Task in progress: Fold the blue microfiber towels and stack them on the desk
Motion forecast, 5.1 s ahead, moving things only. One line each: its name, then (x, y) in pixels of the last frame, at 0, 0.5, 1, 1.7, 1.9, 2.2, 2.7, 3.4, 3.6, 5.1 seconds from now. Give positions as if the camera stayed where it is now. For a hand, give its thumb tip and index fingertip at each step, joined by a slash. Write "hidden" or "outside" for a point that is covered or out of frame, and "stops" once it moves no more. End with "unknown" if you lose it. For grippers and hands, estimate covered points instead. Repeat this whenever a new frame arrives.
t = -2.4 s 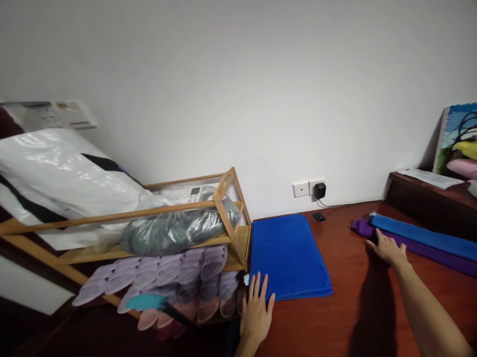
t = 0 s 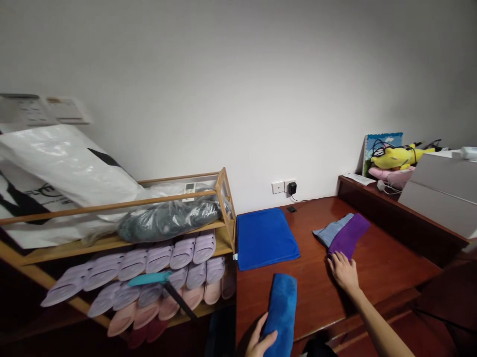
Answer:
bright blue microfiber towel: (282, 313) (285, 321) (290, 338) (288, 356) (295, 332) (293, 322) (295, 326) (289, 260) (306, 308) (298, 313)
purple towel: (349, 236) (372, 243) (379, 240) stops
pale gray-blue towel: (330, 231) (349, 238) (362, 242) stops
left hand: (275, 330)/(272, 312) (274, 322)/(283, 323) unknown
right hand: (331, 261)/(332, 256) (355, 265)/(360, 263) (295, 332)/(292, 353) (294, 342)/(285, 326) (301, 317)/(292, 296) (305, 316)/(303, 287) (307, 304)/(308, 298) (321, 261)/(325, 234) (324, 274)/(319, 264) (315, 304)/(312, 287)

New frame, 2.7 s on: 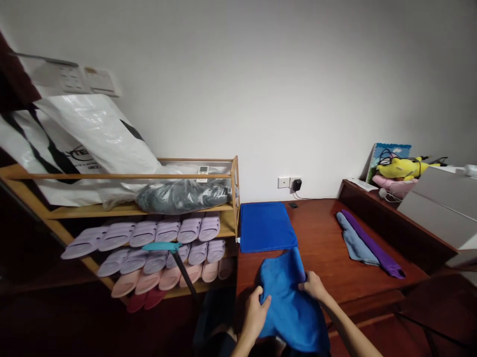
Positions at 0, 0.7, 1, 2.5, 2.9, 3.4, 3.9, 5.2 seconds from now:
bright blue microfiber towel: (291, 300) (293, 242) (304, 285) (293, 292) (300, 292) (303, 291) (309, 286) (305, 287)
left hand: (271, 292)/(265, 291) (263, 246)/(251, 254) (259, 272)/(266, 268) (257, 310)/(265, 299) (248, 311)/(258, 300) (247, 316)/(258, 299) (267, 309)/(269, 289) (242, 293)/(243, 285)
right hand: (301, 287)/(303, 282) (321, 248)/(326, 227) (321, 262)/(317, 253) (309, 288)/(307, 273) (356, 275)/(351, 265) (332, 274)/(335, 264) (361, 270)/(364, 260) (361, 259)/(360, 254)

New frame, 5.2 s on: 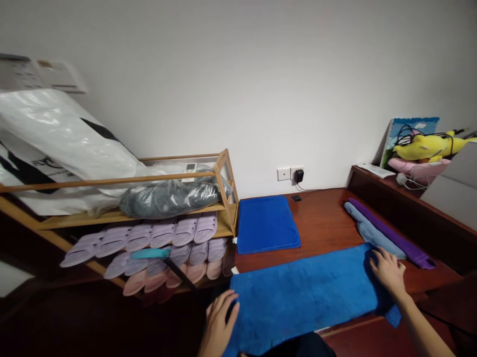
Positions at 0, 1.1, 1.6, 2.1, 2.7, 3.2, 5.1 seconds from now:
bright blue microfiber towel: (307, 294) (305, 289) (303, 280) (300, 272) (310, 272) (309, 275) (311, 277)
left hand: (234, 304)/(237, 293) (228, 256)/(226, 256) (232, 242)/(231, 243) (231, 239)/(230, 241) (254, 299)/(256, 276) (248, 311)/(248, 286) (229, 239)/(228, 237)

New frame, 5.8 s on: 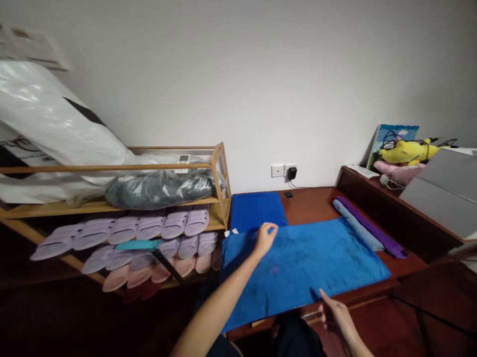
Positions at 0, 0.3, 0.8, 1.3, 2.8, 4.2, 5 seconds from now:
bright blue microfiber towel: (300, 268) (298, 262) (305, 264) (323, 267) (272, 253) (263, 283) (264, 274)
left hand: (275, 228)/(278, 228) (296, 224)/(296, 220) (297, 222)/(296, 223) (277, 208)/(276, 208) (207, 214)/(211, 213) (226, 229)/(221, 236) (229, 223)/(229, 226)
right hand: (320, 286)/(319, 309) (310, 285)/(310, 307) (330, 293)/(328, 311) unknown

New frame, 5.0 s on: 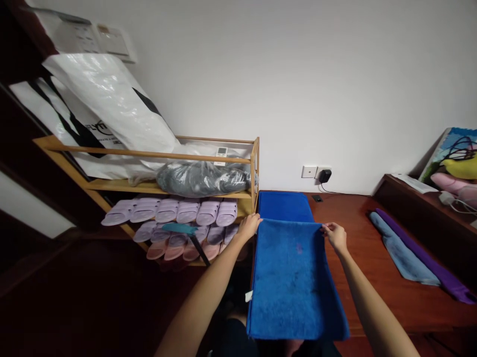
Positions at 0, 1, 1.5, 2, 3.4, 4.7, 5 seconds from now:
dark blue folded towel: (285, 207) (285, 225) (288, 267) (288, 289) stops
bright blue microfiber towel: (293, 280) (292, 290) (293, 311) (293, 309) (313, 309) (290, 262) (290, 261)
left hand: (262, 220)/(261, 222) (275, 265)/(277, 248) (271, 309)/(275, 285) (262, 271)/(261, 267) (250, 246)/(245, 240) unknown
right hand: (323, 224)/(324, 227) (309, 265)/(309, 248) (318, 306)/(317, 282) unknown

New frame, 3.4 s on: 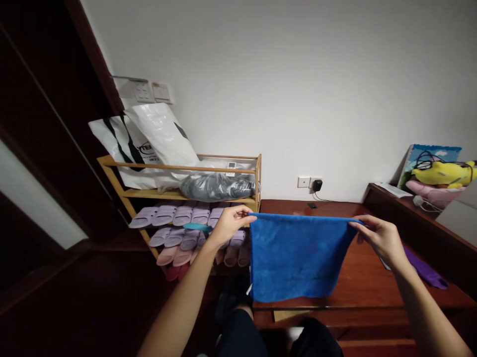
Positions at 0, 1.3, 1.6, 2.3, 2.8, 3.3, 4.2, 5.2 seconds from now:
bright blue microfiber towel: (297, 256) (288, 255) (288, 255) (288, 254) (288, 250) (290, 254) stops
right hand: (352, 223)/(351, 222) (308, 218)/(306, 214) (307, 220)/(306, 213) (296, 240)/(300, 230) (297, 264)/(299, 249) (316, 268)/(322, 262) (304, 269)/(310, 257) (313, 254)/(318, 250)

